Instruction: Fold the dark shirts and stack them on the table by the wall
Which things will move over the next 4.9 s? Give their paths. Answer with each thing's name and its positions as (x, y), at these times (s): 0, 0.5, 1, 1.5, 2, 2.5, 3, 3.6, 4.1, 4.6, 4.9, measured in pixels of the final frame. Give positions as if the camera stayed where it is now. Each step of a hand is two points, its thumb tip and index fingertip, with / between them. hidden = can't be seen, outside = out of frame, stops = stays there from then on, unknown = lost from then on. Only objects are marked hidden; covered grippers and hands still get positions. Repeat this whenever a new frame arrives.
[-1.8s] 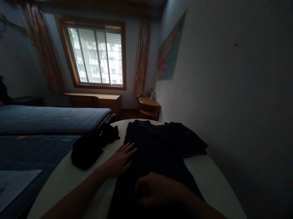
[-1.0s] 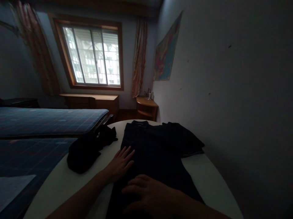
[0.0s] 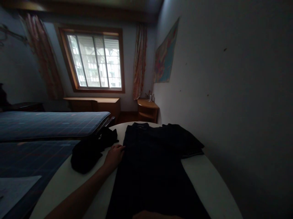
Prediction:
navy polo shirt: (149, 167) (146, 168) (149, 165) (149, 165) (149, 164) (148, 166) (148, 166) (148, 168) (147, 165) (142, 165) (139, 165)
left hand: (122, 151)/(125, 148) (127, 149)/(127, 144) (144, 148)/(142, 140) (146, 150)/(144, 142) (145, 148)/(145, 141) (150, 149)/(152, 146) (149, 146)/(150, 147) (155, 152)/(157, 147) (157, 140)/(158, 136) (155, 139)/(156, 134) (152, 137)/(155, 132)

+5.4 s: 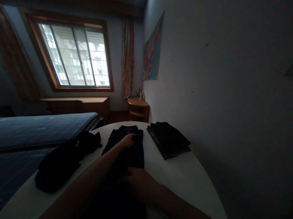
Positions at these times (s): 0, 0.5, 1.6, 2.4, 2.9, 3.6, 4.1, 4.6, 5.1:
navy polo shirt: (123, 168) (122, 168) (121, 169) (130, 166) (130, 171) stops
left hand: (132, 142)/(137, 135) (132, 141)/(136, 133) (112, 140)/(115, 138) (118, 137)/(118, 132) (129, 159)/(135, 156) (128, 158)/(133, 157) (127, 157)/(132, 156) (130, 158)/(132, 156) (127, 156)/(131, 155)
right hand: (128, 186)/(118, 184) (121, 184)/(120, 181) (125, 175)/(125, 163) (134, 151)/(131, 147) (145, 179)/(144, 177) (150, 207)/(142, 207) (146, 203)/(136, 198) (156, 196)/(160, 197) (151, 174)/(154, 177)

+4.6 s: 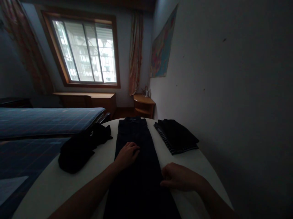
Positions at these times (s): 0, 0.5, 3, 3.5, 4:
right hand: (164, 186)/(168, 187) (159, 167)/(161, 170) (150, 179)/(147, 167) (148, 192)/(140, 192) (149, 194)/(145, 194)

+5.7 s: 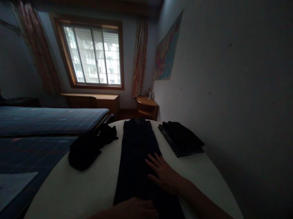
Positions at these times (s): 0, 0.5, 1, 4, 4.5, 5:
left hand: outside outside (147, 192)/(145, 186) unknown
right hand: (148, 177)/(145, 161) (147, 171)/(144, 165) (158, 197)/(154, 188) unknown

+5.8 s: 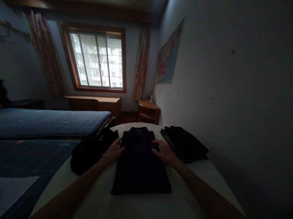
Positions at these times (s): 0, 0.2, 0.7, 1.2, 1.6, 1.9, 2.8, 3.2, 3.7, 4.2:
navy polo shirt: (140, 161) (140, 158) (140, 163) (140, 179) (141, 181) (141, 179) (141, 180) (140, 182) stops
left hand: (127, 148)/(125, 140) (130, 195)/(139, 179) (127, 202)/(129, 207) outside (128, 164)/(131, 160) (128, 167)/(129, 164) (125, 175)/(127, 168) (121, 183)/(130, 171) (124, 179)/(128, 180) (127, 179)/(128, 169)
right hand: (153, 151)/(151, 144) (148, 199)/(141, 178) (152, 200)/(151, 202) outside (161, 153)/(158, 152) (158, 146)/(156, 146) (146, 162)/(150, 160) (158, 191)/(145, 179) (156, 182)/(149, 178) (152, 178)/(152, 170)

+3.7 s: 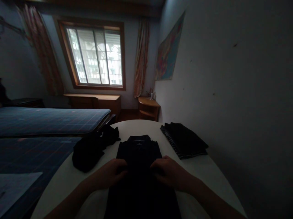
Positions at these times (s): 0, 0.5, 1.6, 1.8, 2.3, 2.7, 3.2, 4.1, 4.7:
navy polo shirt: (141, 176) (140, 177) (141, 168) (140, 167) (140, 167) (140, 171) (139, 172) (141, 176) (142, 176)
left hand: (125, 173)/(129, 173) (128, 173)/(128, 164) (129, 138)/(132, 135) (128, 140)/(132, 137) (125, 138)/(125, 133) (121, 146)/(117, 137) (121, 148)/(119, 141) (122, 152)/(120, 143) (127, 148)/(124, 140)
right hand: (156, 175)/(150, 172) (152, 172)/(152, 164) (148, 135)/(149, 136) (146, 138)/(147, 139) (147, 136)/(146, 132) (155, 141)/(157, 137) (148, 169)/(147, 161) unknown

